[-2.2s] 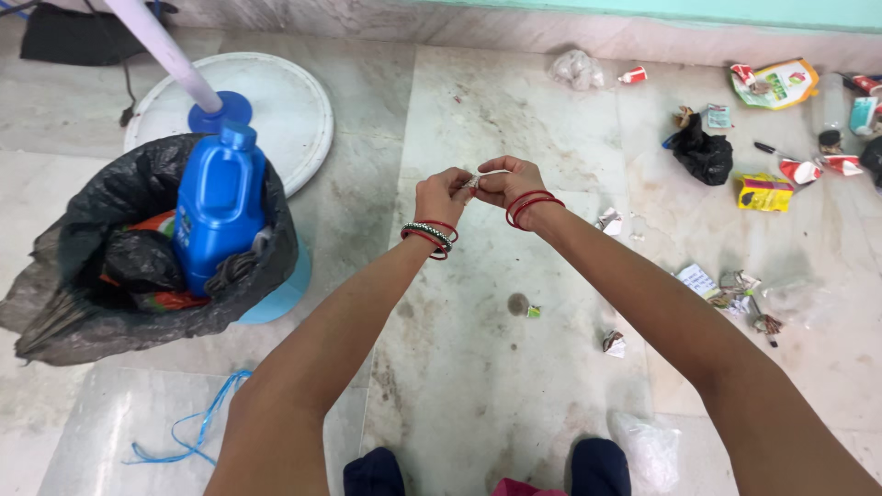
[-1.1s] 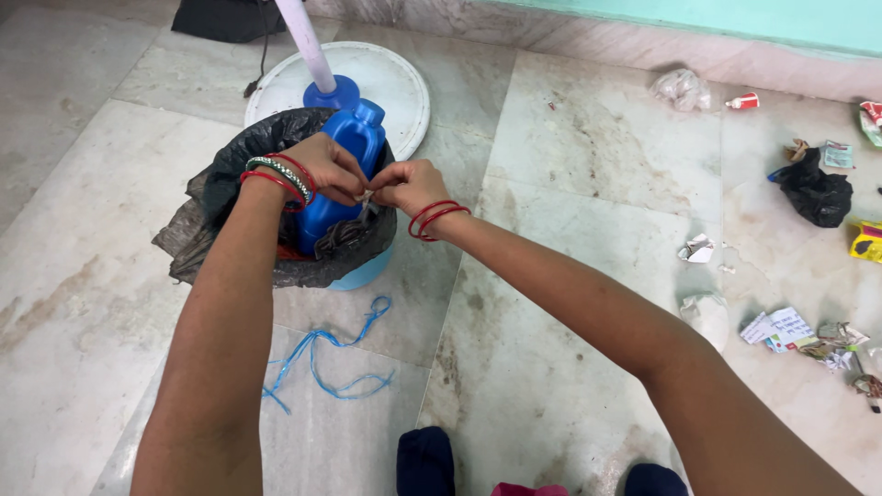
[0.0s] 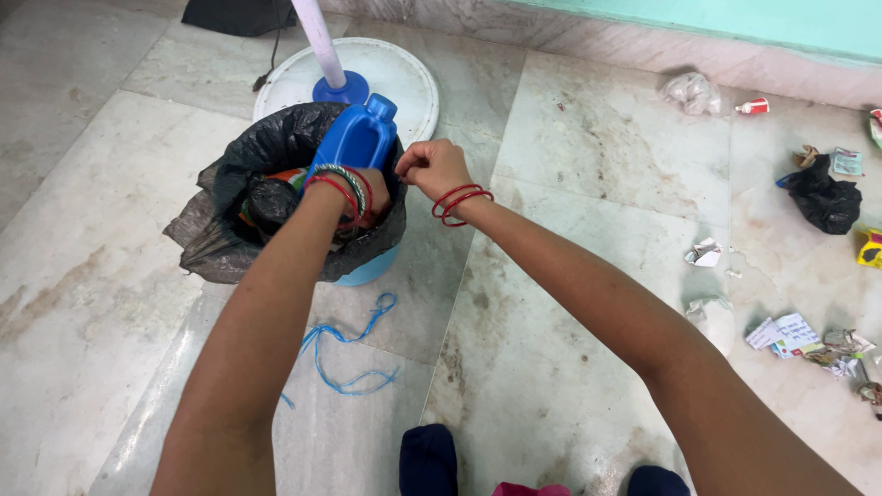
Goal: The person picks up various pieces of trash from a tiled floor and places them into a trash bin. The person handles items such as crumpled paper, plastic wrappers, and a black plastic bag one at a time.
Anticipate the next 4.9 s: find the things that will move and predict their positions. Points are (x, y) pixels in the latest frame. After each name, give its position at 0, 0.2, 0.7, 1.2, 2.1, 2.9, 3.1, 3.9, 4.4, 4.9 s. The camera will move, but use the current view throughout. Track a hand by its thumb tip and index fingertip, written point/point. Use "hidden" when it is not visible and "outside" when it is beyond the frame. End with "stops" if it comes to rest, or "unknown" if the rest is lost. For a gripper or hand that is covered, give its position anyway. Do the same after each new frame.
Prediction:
crumpled printed paper piece: (704, 254) (704, 254) (704, 254) (704, 254) (704, 254) (684, 247) (669, 234) (644, 180) (625, 150) (586, 116)
left hand: (363, 221)/(362, 214) (388, 183)/(395, 180) (486, 129)/(481, 118) (610, 155)/(617, 143) (661, 240)/(661, 234) (635, 244)/(635, 240) (635, 238)/(634, 232) (628, 184)/(627, 186) (608, 154)/(607, 143) (582, 112)/(571, 110)
right hand: (409, 175)/(399, 171) (424, 162)/(413, 159) (502, 127)/(496, 117) (627, 150)/(625, 145) (719, 239)/(717, 225) (691, 251)/(697, 242) (676, 238)/(680, 228) (653, 180)/(656, 177) (639, 152)/(642, 150) (598, 118)/(601, 114)

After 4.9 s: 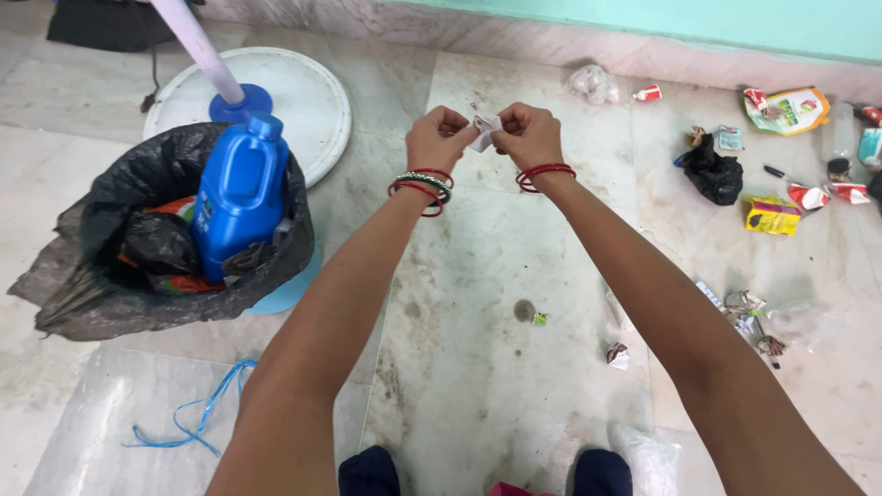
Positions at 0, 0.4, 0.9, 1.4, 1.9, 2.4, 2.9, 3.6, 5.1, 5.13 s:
crumpled printed paper piece: (482, 131) (401, 142) (293, 213) (279, 226) stops
small green wrapper: (539, 318) (539, 318) (539, 318) (539, 318) (539, 318) (539, 318) (539, 318) (539, 318) (508, 226) (508, 224)
left hand: (475, 128)/(465, 126) (383, 83)/(373, 111) (315, 142)/(310, 159) (298, 168)/(295, 181) (305, 159)/(302, 171) (356, 143)/(354, 150) (488, 164)/(486, 167) (515, 264)/(523, 268) (507, 234)/(504, 234) (506, 232)/(503, 232)
right hand: (494, 132)/(497, 128) (417, 144)/(422, 138) (312, 205)/(314, 199) (285, 229)/(273, 229) (303, 219)/(299, 219) (355, 185)/(338, 188) (481, 208)/(476, 211) (546, 291)/(542, 292) (518, 233)/(514, 230) (516, 232)/(513, 229)

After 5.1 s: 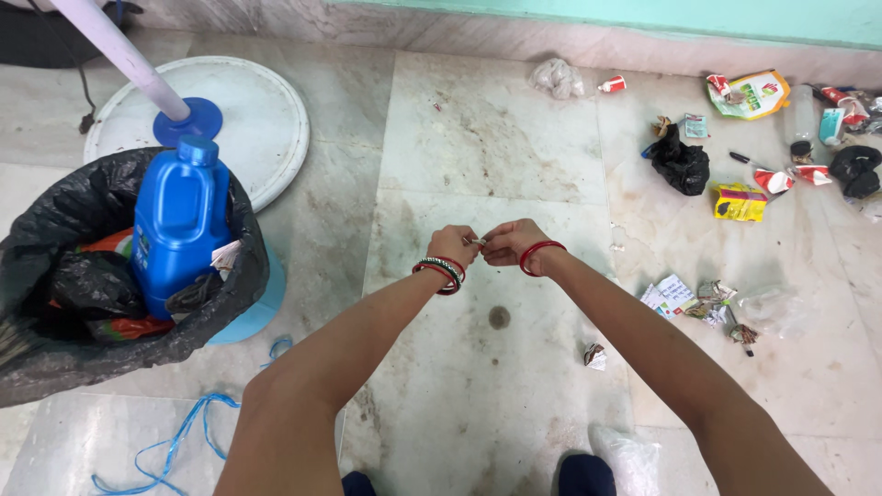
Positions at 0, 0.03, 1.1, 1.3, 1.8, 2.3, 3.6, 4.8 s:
small green wrapper: (478, 241) (477, 238) (391, 204) (357, 200) hidden hidden hidden hidden
crumpled white tissue: (605, 301) (605, 301) (605, 301) (605, 301) (605, 301) (605, 301) (605, 301) (552, 246)
left hand: (479, 246)/(475, 246) (477, 245)/(474, 245) (386, 198)/(386, 196) (355, 195)/(354, 190) (226, 234)/(232, 216) (225, 249)/(216, 221) (571, 258)/(566, 247) (542, 254)/(528, 244)
right hand: (489, 246)/(486, 243) (487, 245)/(485, 241) (398, 193)/(398, 191) (368, 201)/(362, 190) (281, 242)/(264, 229) (295, 238)/(283, 234) (588, 255)/(585, 254) (556, 249)/(549, 230)

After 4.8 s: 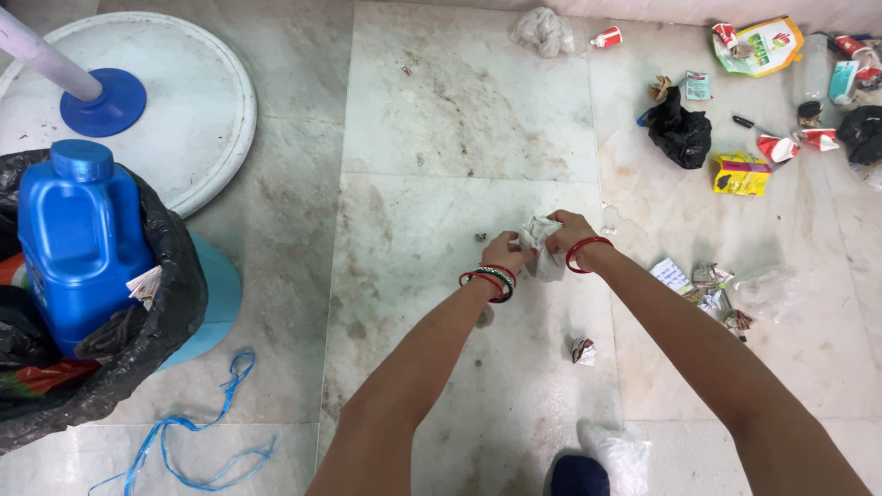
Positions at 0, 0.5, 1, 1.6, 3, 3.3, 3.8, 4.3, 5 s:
crumpled white tissue: (543, 245) (530, 228) (511, 197) (453, 167) (40, 325) (50, 370) (104, 351) (54, 378) (58, 387)
black plastic bin liner: (103, 351) (103, 351) (103, 351) (103, 351) (103, 351) (103, 351) (103, 351) outside outside
left hand: (532, 251)/(516, 237) (518, 229)/(507, 223) (503, 209)/(496, 188) (441, 175)/(438, 151) (43, 348)/(28, 296) (54, 385)/(23, 352) (100, 382)/(82, 336) (6, 395)/outside outside
right hand: (548, 246)/(540, 222) (538, 227)/(534, 202) (517, 206)/(521, 179) (463, 179)/(470, 148) (107, 300)/(96, 259) (102, 324)/(71, 316) (161, 322)/(126, 336) (125, 391)/(124, 352) (107, 354)/(68, 373)

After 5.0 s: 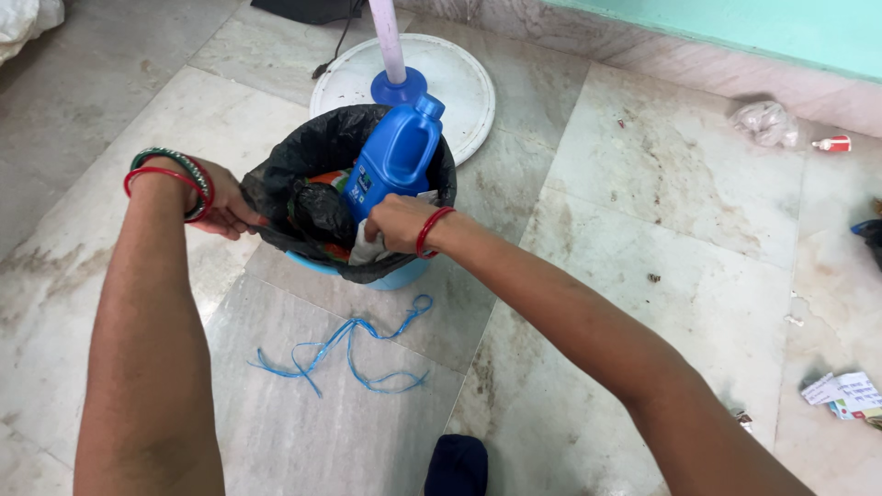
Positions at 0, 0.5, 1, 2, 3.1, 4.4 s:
crumpled white tissue: (367, 245) (374, 264) (379, 244) (388, 223) stops
tiny dark scrap: (653, 278) (653, 278) (653, 278) (653, 278) (643, 256) (623, 202)
left hand: (260, 223)/(258, 229) (240, 262)/(240, 263) (284, 174)/(254, 172) (651, 190)/(653, 179) (635, 261)/(637, 260) (612, 197)/(611, 193)
right hand: (400, 236)/(371, 240) (397, 253)/(387, 262) (405, 221)/(387, 227) (664, 188)/(653, 186) (637, 269)/(638, 266) (628, 202)/(631, 191)

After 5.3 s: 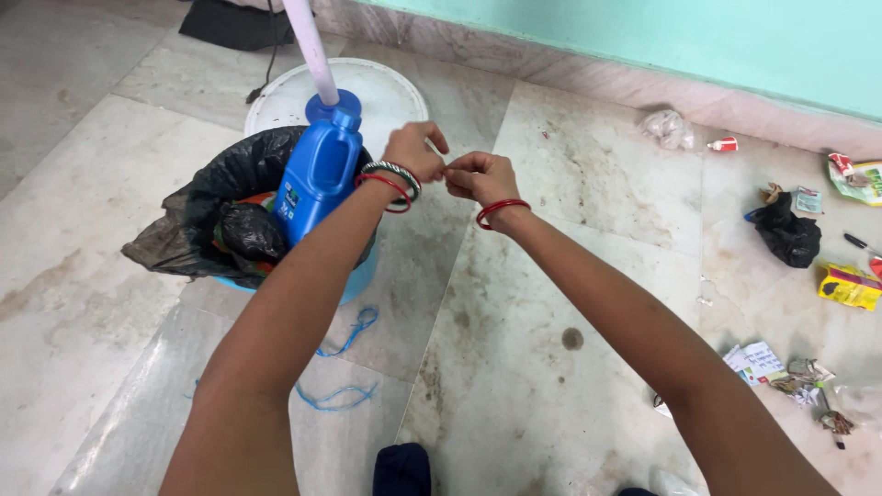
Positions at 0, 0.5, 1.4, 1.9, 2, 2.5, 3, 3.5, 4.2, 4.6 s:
tiny white scrap: (704, 300) (704, 300) (704, 300) (704, 300) (704, 300) (704, 300) hidden hidden (624, 247) (610, 216)
left hand: (437, 169)/(441, 154) (383, 145)/(391, 136) (540, 150)/(544, 154) (653, 215)/(654, 208) (673, 232)/(675, 228) (647, 306)/(651, 303) (670, 343)/(674, 338) (647, 312)/(649, 309) (619, 247)/(621, 243) (609, 212)/(603, 211)
right hand: (450, 172)/(450, 170) (373, 211)/(363, 199) (552, 151)/(546, 141) (662, 200)/(659, 194) (679, 221)/(676, 215) (708, 277)/(701, 277) (685, 295)/(696, 289) (682, 295)/(680, 292) (633, 247)/(630, 243) (615, 218)/(612, 213)

